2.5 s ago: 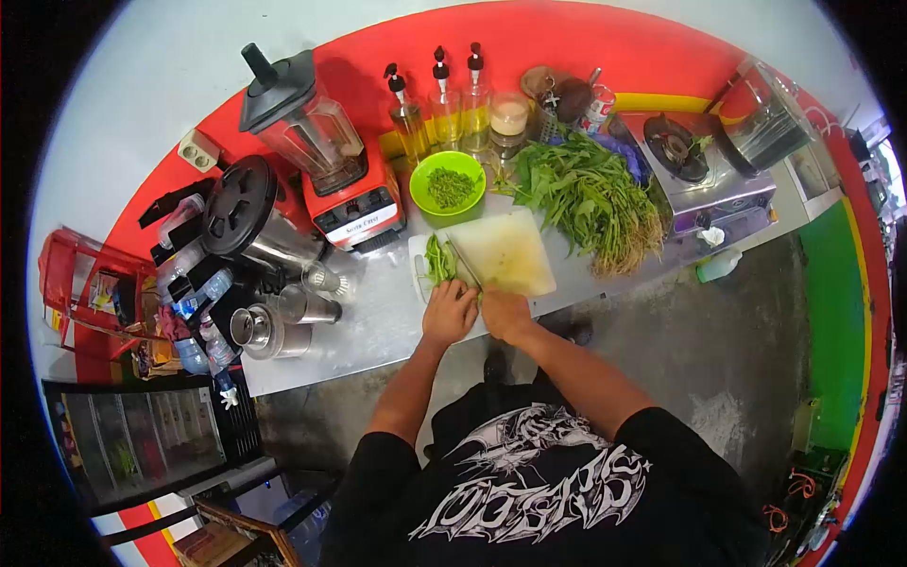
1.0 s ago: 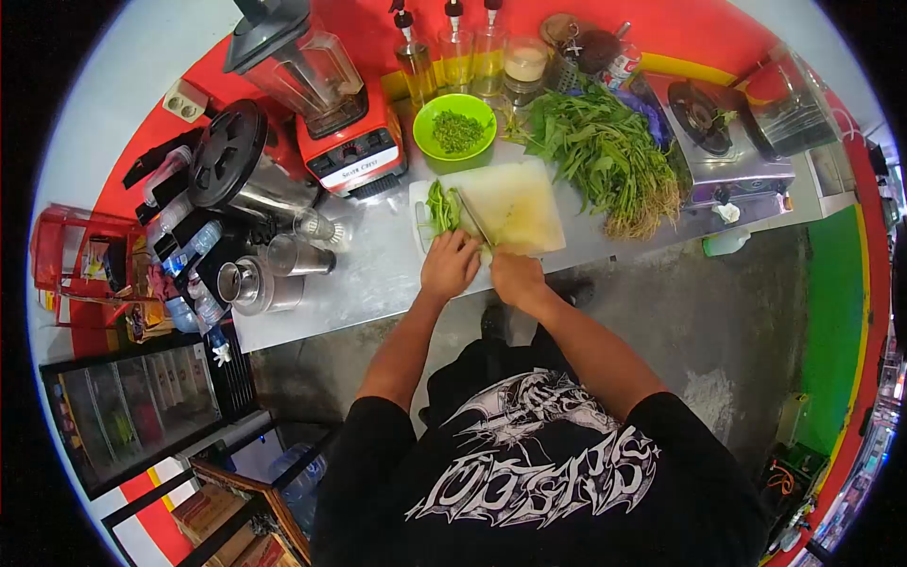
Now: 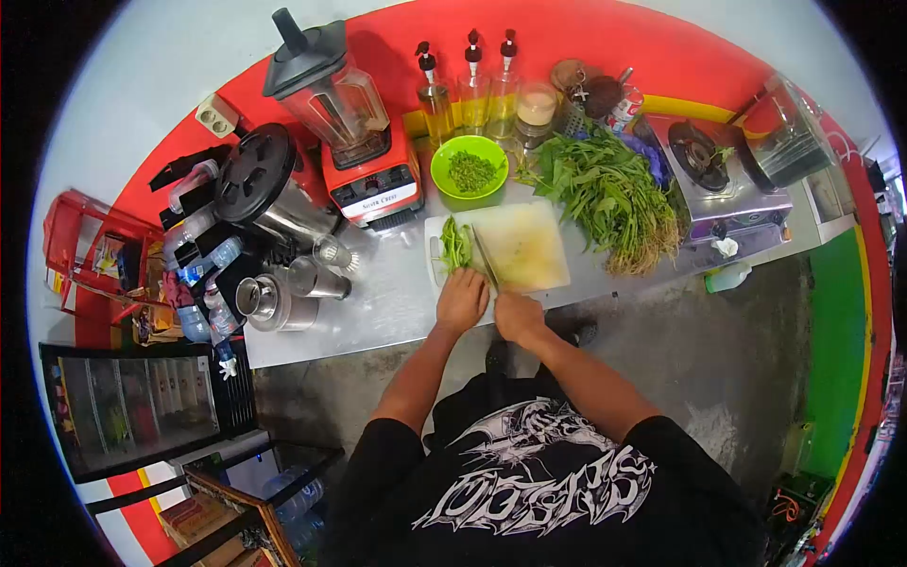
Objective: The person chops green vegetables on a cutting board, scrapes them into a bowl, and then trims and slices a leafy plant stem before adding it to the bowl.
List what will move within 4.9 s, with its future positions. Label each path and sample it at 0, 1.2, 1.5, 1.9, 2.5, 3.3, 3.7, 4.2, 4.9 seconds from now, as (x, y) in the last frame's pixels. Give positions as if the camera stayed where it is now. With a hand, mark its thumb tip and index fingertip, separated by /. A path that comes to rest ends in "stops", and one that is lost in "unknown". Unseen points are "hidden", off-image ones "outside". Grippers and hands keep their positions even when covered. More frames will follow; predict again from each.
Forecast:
kitchen knife: (485, 258) (481, 258) (480, 258) (495, 259) (509, 247) (496, 250) stops
left hand: (487, 283)/(483, 278) (483, 283)/(479, 280) (483, 281)/(479, 279) (484, 281)/(480, 278) (497, 270)/(493, 265) stops
right hand: (504, 305)/(508, 300) (498, 303)/(503, 296) (500, 305)/(502, 297) (514, 303)/(517, 297) (514, 285)/(524, 280) (512, 296)/(519, 287) stops

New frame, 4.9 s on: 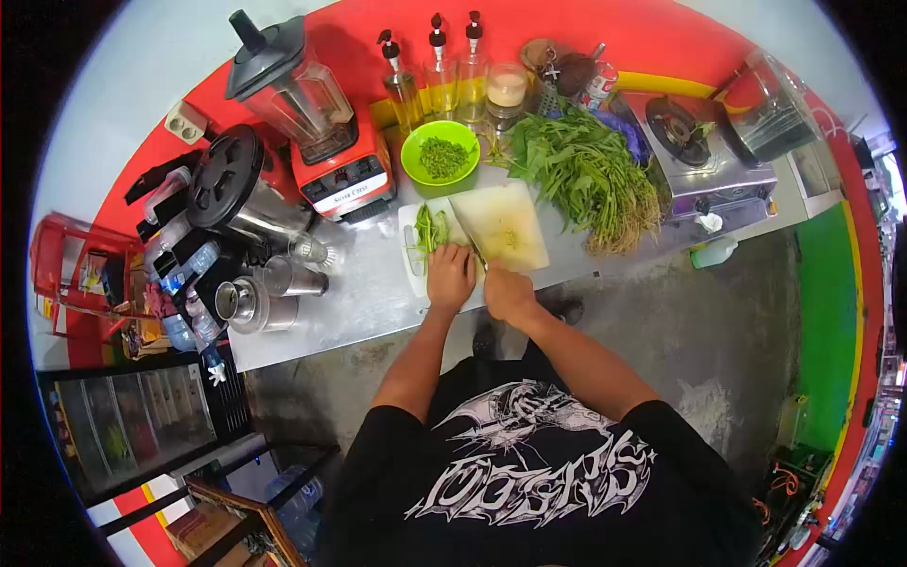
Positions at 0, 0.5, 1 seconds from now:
kitchen knife: (468, 235) (494, 232) (486, 242)
left hand: (472, 253)/(470, 245) (450, 264)/(449, 247) (425, 274)/(418, 267)
right hand: (496, 284)/(498, 271) (511, 279)/(518, 267) (504, 282)/(514, 272)

